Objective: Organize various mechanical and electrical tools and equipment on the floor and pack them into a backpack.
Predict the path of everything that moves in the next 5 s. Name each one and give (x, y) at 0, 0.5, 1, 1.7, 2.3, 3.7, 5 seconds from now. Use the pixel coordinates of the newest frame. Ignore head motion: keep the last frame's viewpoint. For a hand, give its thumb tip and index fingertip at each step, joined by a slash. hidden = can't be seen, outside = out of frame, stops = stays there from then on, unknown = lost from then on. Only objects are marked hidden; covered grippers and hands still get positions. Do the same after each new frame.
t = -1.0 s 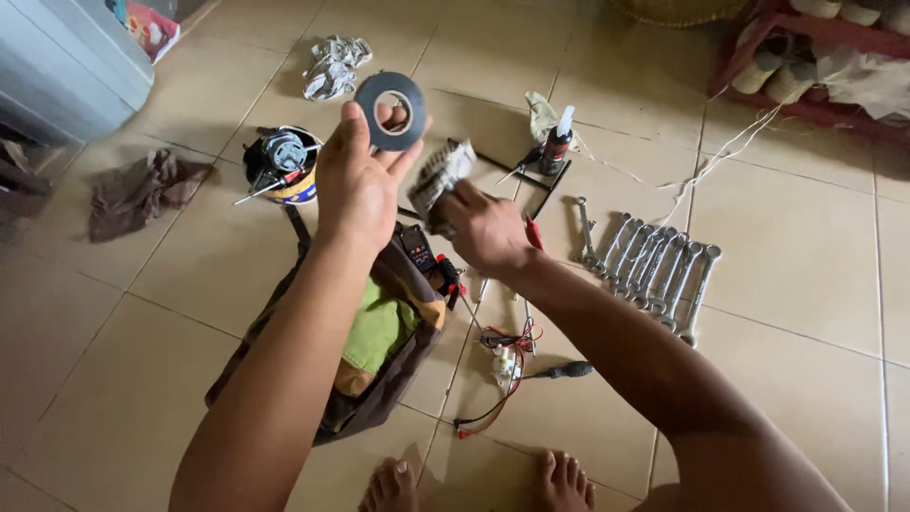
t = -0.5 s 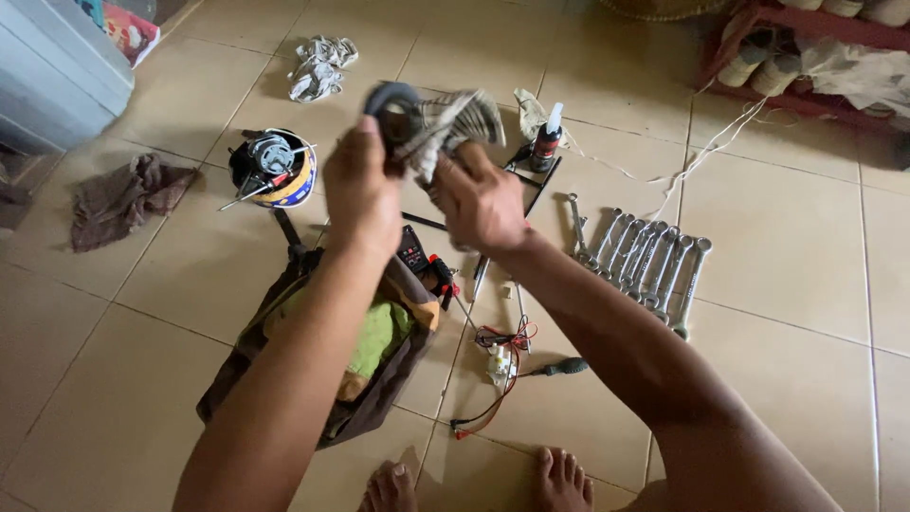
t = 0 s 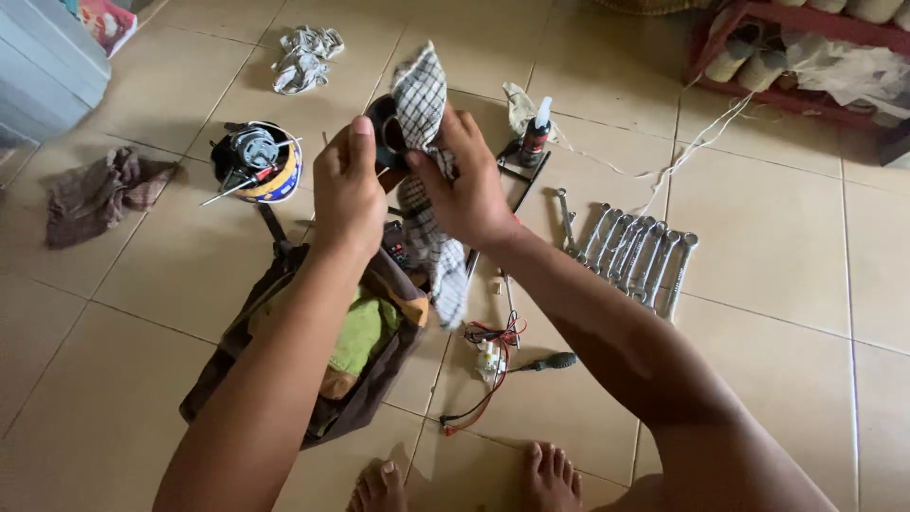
black electrical tape roll: (388, 131) (400, 159) (342, 161) (369, 171) (386, 190) hidden (362, 133)
white checkered cloth: (425, 164) (440, 177) (426, 212) (437, 193) (435, 159) (394, 169) (406, 152)
left hand: (359, 122)/(393, 126) (368, 141)/(400, 134) (302, 113)/(341, 138) (335, 119)/(378, 140) (360, 137)/(394, 151) (342, 123)/(378, 128) (360, 132)/(355, 118)
right hand: (418, 152)/(422, 113) (452, 124)/(427, 139) (418, 197)/(418, 192) (425, 170)/(422, 159) (429, 188)/(425, 183) (404, 212)/(393, 194) (417, 185)/(400, 166)

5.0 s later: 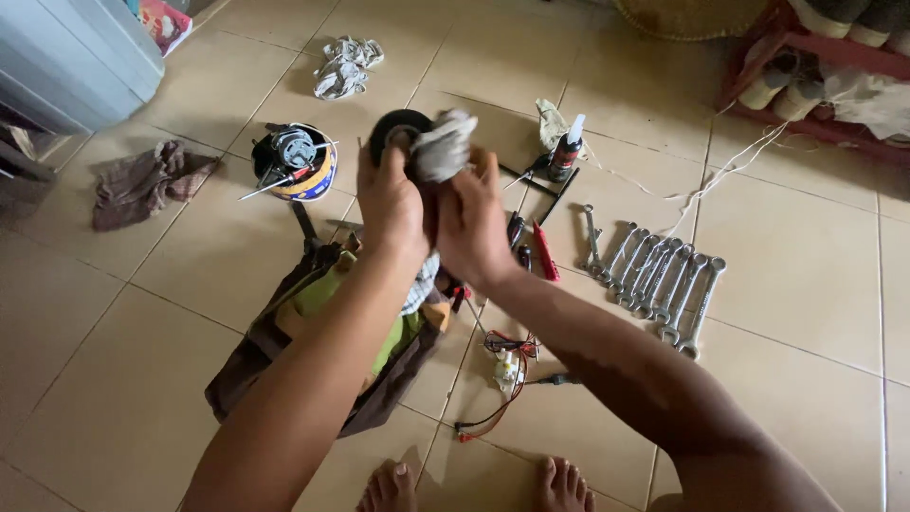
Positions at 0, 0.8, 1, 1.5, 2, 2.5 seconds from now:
black electrical tape roll: (398, 139) (407, 139) (415, 146) (390, 143) (429, 156) (401, 138)
white checkered cloth: (441, 159) (443, 222) (451, 215) (443, 225) (472, 205) (453, 253)
left hand: (396, 138)/(391, 124) (377, 119)/(396, 116) (404, 129)/(421, 124) (381, 130)/(397, 132) (426, 148)/(430, 121) (400, 128)/(391, 104)
right hand: (448, 192)/(434, 172) (450, 193)/(452, 186) (458, 171)/(461, 171) (437, 205)/(442, 212) (476, 160)/(474, 158) (441, 203)/(449, 196)

